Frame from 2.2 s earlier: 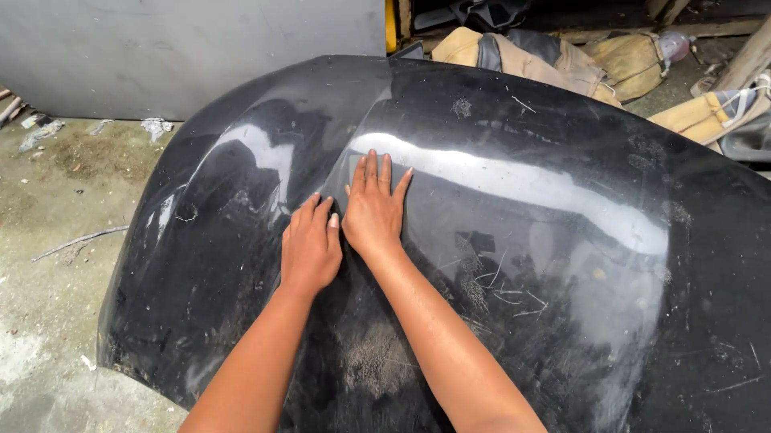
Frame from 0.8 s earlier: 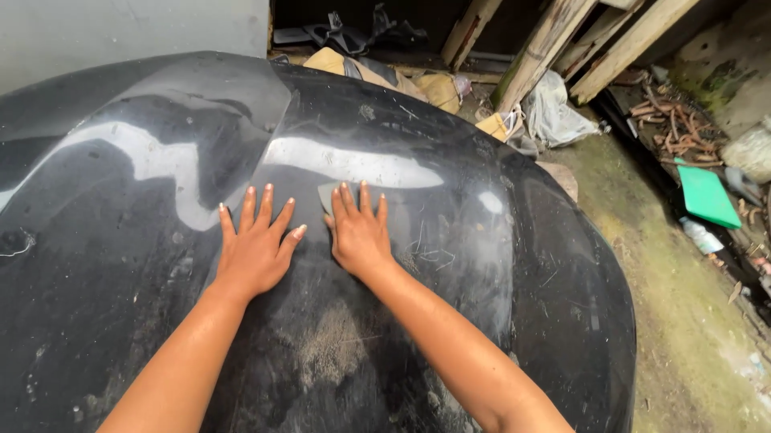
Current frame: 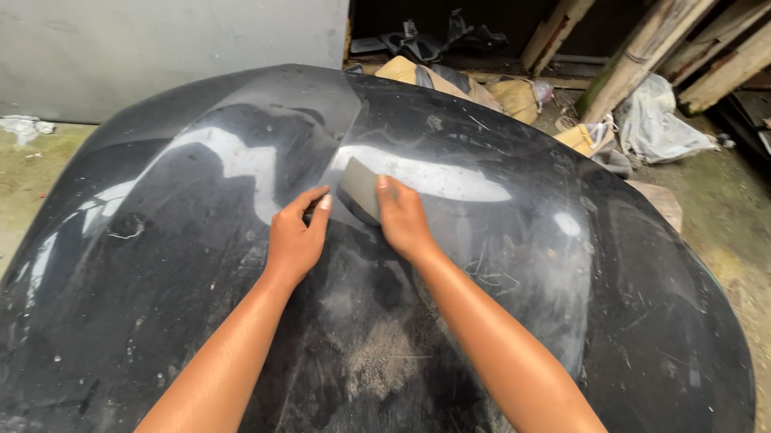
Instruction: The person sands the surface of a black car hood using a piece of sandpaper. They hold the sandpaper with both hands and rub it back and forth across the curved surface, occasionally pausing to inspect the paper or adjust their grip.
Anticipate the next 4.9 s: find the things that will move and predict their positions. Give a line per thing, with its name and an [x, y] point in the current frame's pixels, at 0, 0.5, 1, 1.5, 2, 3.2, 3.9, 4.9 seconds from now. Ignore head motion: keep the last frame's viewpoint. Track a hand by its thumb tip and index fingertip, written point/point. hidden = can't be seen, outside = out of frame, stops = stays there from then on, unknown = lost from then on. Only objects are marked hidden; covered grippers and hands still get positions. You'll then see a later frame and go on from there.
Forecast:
folded gray sandpaper: [361, 189] [328, 187] [280, 256] [295, 297] [281, 309] [260, 318] [252, 328] [252, 350]
left hand: [326, 198]/[328, 188] [347, 190]/[312, 163] [295, 267]/[267, 221] [283, 320]/[261, 257] [278, 326]/[236, 266] [262, 338]/[225, 273] [259, 353]/[249, 294] [234, 361]/[261, 337]
right hand: [382, 179]/[370, 179] [349, 203]/[321, 178] [309, 292]/[279, 247] [317, 297]/[289, 257] [302, 303]/[298, 265] [283, 333]/[268, 339] [292, 340]/[274, 337] [277, 346]/[287, 345]

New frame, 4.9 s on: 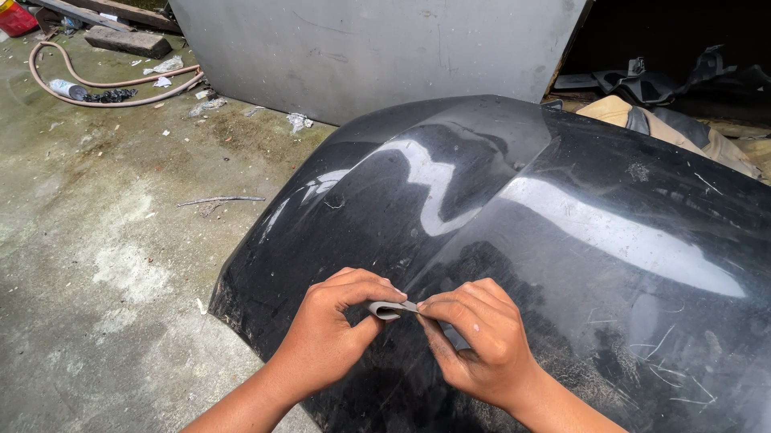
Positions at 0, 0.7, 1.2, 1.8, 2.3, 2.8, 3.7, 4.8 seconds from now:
folded gray sandpaper: [398, 309] [391, 302] [398, 302] [417, 312] [395, 318] [396, 312] [405, 295] [421, 314]
left hand: [382, 313]/[406, 303] [395, 315]/[403, 281] [375, 296]/[389, 269] [397, 305]/[397, 277] [383, 303]/[382, 270] [386, 308]/[380, 260] [384, 300]/[384, 291] [381, 305]/[388, 305]
right hand: [417, 313]/[425, 316] [424, 304]/[430, 305] [429, 290]/[435, 296] [433, 289]/[435, 288] [418, 308]/[435, 289] [394, 325]/[410, 267] [399, 319]/[409, 299] [393, 337]/[420, 290]

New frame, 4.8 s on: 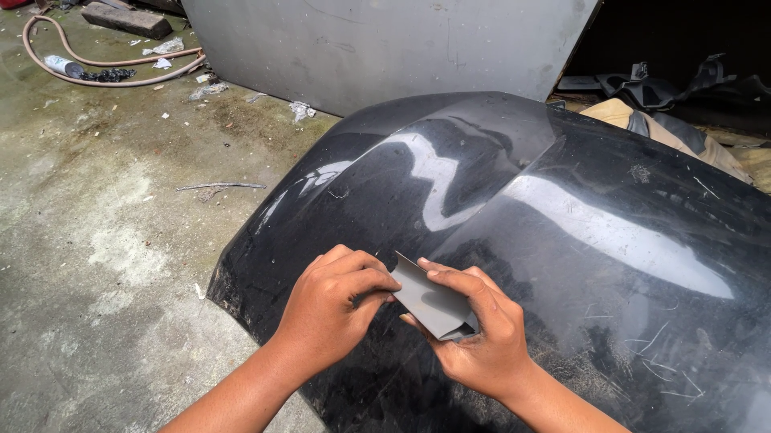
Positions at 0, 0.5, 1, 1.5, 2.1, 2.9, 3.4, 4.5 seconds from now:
folded gray sandpaper: [430, 298] [430, 298] [422, 300] [422, 274] [412, 278] [407, 290] stops
left hand: [390, 290]/[397, 290] [392, 295]/[393, 294] [384, 296]/[394, 291] [399, 289]/[400, 287] [401, 276]/[401, 280] [397, 270]/[388, 273] [397, 269]/[384, 277] [389, 263]/[381, 258]
right hand: [403, 319]/[432, 275] [405, 321]/[435, 266] [421, 311]/[435, 280] [438, 279]/[444, 284] [426, 284]/[432, 290] [402, 305]/[396, 276] stops

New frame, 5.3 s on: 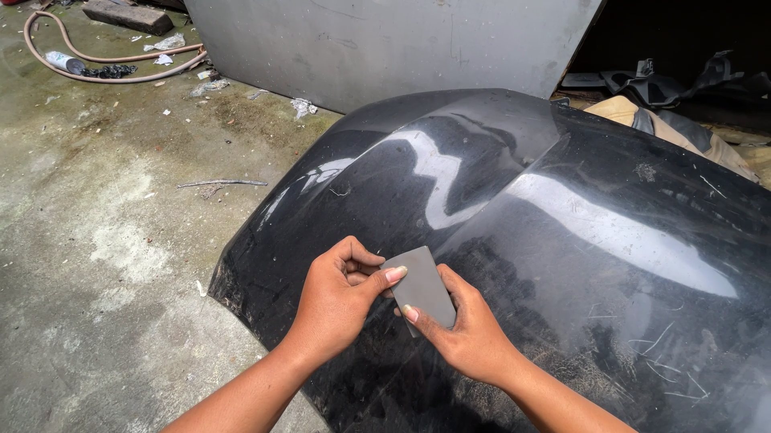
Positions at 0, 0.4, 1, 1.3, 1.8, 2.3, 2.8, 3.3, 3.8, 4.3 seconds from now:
folded gray sandpaper: [419, 289] [414, 285] [427, 286] [416, 301] [442, 267] [422, 275] [428, 264] [443, 255] [449, 267] [461, 253]
left hand: [401, 270]/[380, 273] [401, 270]/[376, 273] [403, 294]/[392, 277] [414, 310]/[403, 293] [413, 322]/[399, 292] [413, 319]/[398, 285] [412, 318]/[399, 281] [411, 326]/[400, 292] [419, 323]/[410, 289] [424, 315]/[416, 279]
right hand: [406, 307]/[407, 293] [419, 296]/[413, 288] [437, 307]/[429, 284] [437, 322]/[427, 307] [447, 288]/[444, 262] [431, 294]/[425, 273] [430, 286]/[426, 261] [450, 277]/[447, 250] [446, 288]/[448, 263] [461, 274]/[463, 249]

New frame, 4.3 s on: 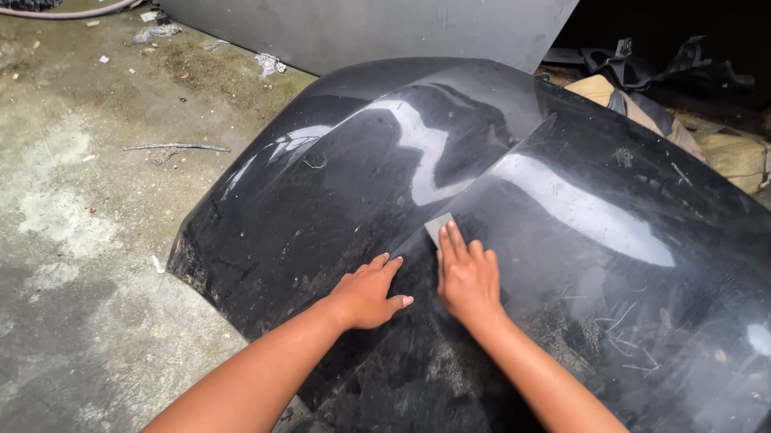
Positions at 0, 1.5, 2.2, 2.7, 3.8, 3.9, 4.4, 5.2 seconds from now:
folded gray sandpaper: [442, 233] [443, 217] [459, 207] [442, 219] [467, 185] [458, 196] [487, 173] [462, 184]
left hand: [406, 298]/[396, 260] [420, 291]/[412, 251] [422, 287]/[415, 247] [423, 287]/[416, 248] stops
right hand: [441, 254]/[444, 229] [447, 236]/[447, 213] [461, 224]/[463, 203] [442, 240]/[442, 217] [463, 206]/[469, 181] [456, 216]/[458, 193] [478, 192]/[488, 172] [464, 202]/[466, 181]

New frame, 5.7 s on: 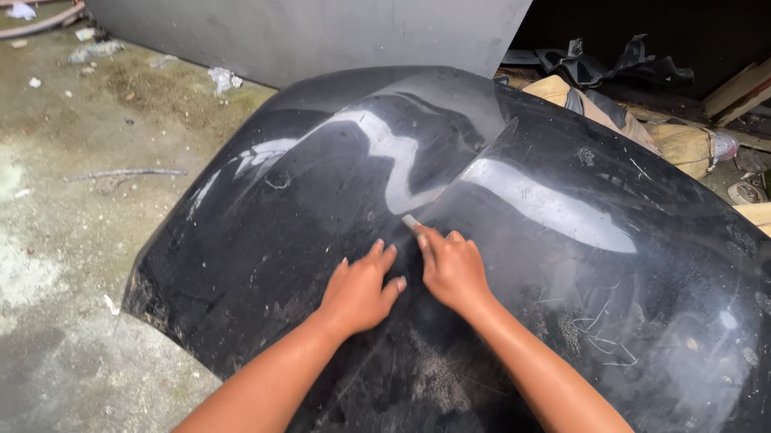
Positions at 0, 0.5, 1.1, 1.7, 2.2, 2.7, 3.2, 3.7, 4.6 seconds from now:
folded gray sandpaper: [413, 225] [412, 245] [408, 247] [444, 234] [421, 245] [423, 240] [422, 239] [407, 254] [412, 255]
left hand: [401, 282]/[392, 249] [405, 253]/[389, 225] [403, 251]/[386, 225] [402, 277]/[392, 252] [389, 292]/[388, 253] [381, 296]/[387, 258] [376, 293]/[389, 255] [374, 290]/[388, 251] [367, 293]/[388, 251]
right hand: [422, 240]/[415, 230] [432, 237]/[412, 240] [430, 237]/[410, 238] [450, 243]/[454, 253] [418, 266]/[415, 238] [419, 259]/[417, 230] [419, 261]/[417, 232] [399, 276]/[397, 248] [406, 282]/[401, 255]

